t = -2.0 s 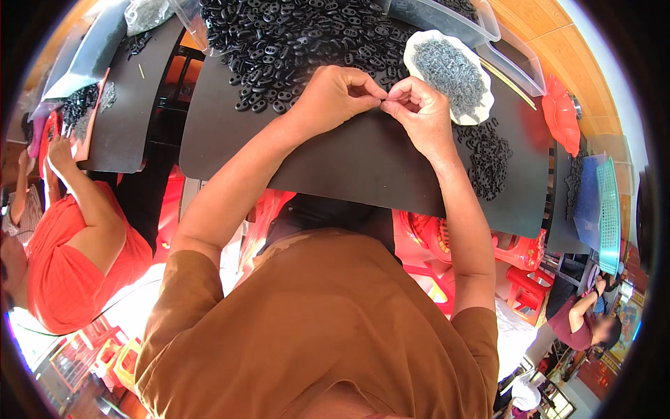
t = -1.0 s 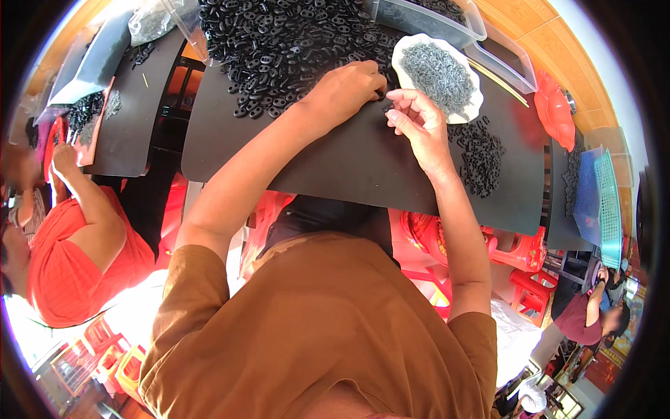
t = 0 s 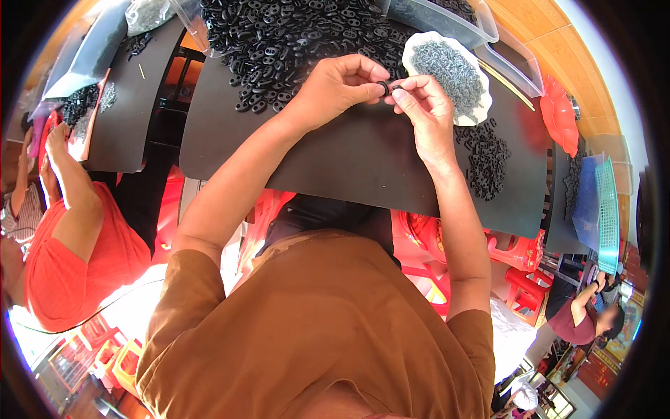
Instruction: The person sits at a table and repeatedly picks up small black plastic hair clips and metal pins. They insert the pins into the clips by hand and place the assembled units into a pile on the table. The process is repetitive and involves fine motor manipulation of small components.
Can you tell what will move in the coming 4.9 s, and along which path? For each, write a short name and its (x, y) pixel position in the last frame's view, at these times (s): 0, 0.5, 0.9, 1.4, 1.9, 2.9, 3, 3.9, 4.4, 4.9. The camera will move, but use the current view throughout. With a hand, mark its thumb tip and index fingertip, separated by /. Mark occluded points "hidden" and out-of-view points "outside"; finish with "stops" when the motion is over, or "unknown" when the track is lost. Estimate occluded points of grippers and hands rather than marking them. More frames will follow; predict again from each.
small black plastic clip insert: (396, 89) (402, 88) (392, 94) (382, 101) (379, 99) (380, 96) (380, 95) (377, 98) hidden hidden
black oval plastic clip: (383, 88) (384, 87) (381, 85) (376, 102) (376, 98) (376, 90) (375, 88) (376, 91) (376, 96) (372, 99)
left hand: (381, 91)/(385, 80) (380, 91)/(384, 79) (381, 87)/(384, 75) (374, 92)/(381, 83) (335, 125)/(338, 110) (374, 92)/(378, 81) (375, 89)/(377, 80) (367, 93)/(376, 83) (369, 96)/(375, 88) (365, 100)/(369, 92)
right hand: (396, 93)/(400, 89) (404, 89)/(406, 85) (395, 93)/(398, 90) (385, 99)/(388, 94) (384, 99)/(384, 94) (384, 96)/(381, 89) (384, 96)/(381, 88) (381, 101)/(383, 99) (377, 103)/(383, 95) (375, 103)/(378, 95)

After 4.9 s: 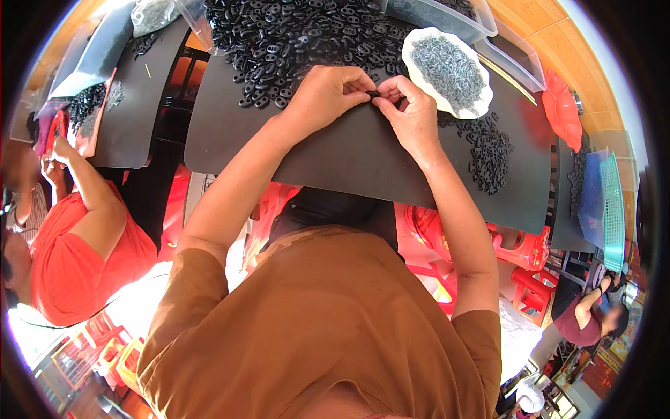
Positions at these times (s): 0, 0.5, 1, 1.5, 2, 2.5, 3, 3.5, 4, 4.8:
black oval plastic clip: (374, 94) (375, 97) (376, 100) (376, 102) (375, 104) outside hidden hidden hidden hidden
right hand: (376, 98)/(379, 90) (377, 104)/(381, 96) (378, 105)/(383, 98) (378, 106)/(383, 101) (379, 106)/(385, 103) outside (444, 71)/(445, 65) (433, 82)/(428, 77) (440, 78)/(442, 76) (406, 79)/(408, 72)

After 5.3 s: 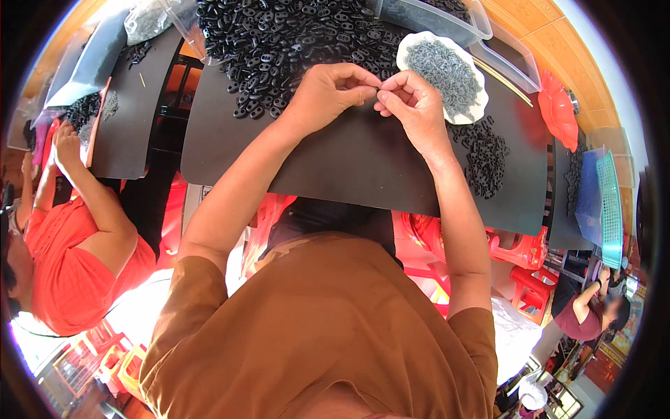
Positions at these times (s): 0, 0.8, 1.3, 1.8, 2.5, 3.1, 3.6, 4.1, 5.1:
small black plastic clip insert: (376, 89) (375, 82) (377, 91) (376, 95) (378, 96) (380, 90) (369, 102) stops
black oval plastic clip: hidden hidden hidden hidden hidden hidden (332, 51) (361, 73) (366, 89)
left hand: (370, 92)/(373, 85) (371, 86)/(369, 76) (369, 91)/(370, 82) (370, 94)/(372, 86) (374, 96)/(370, 83) (373, 91)/(373, 82) (328, 51)/(330, 43) (356, 76)/(359, 67) (360, 91)/(365, 83)
right hand: (380, 92)/(382, 90) (383, 87)/(383, 83) (385, 90)/(384, 84) (383, 93)/(383, 88) (384, 94)/(387, 89) (379, 96)/(384, 94) (372, 106)/(377, 106) (370, 105)/(372, 102) (370, 103)/(375, 89)

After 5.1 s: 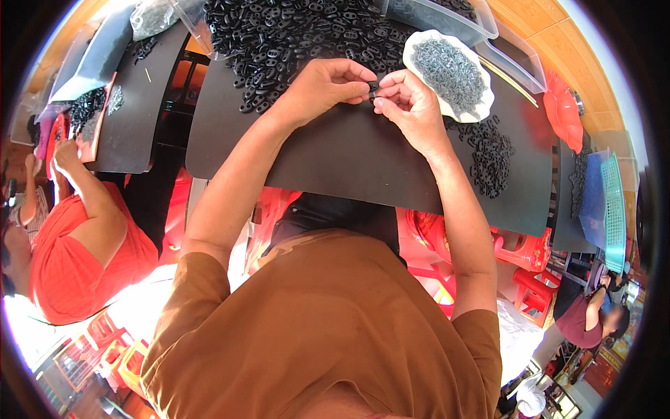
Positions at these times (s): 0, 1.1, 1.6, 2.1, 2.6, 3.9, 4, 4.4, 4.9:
left hand: (367, 88)/(372, 81) (365, 80)/(369, 71) (365, 88)/(369, 78) (367, 88)/(371, 78) (367, 88)/(370, 81) (367, 97)/(370, 92) stops
right hand: (376, 101)/(381, 86) (378, 99)/(378, 80) (377, 100)/(379, 78) (376, 101)/(379, 79) (377, 100)/(380, 79) (378, 104)/(379, 89) (378, 104)/(379, 89) (376, 106)/(381, 96) (379, 105)/(384, 100)

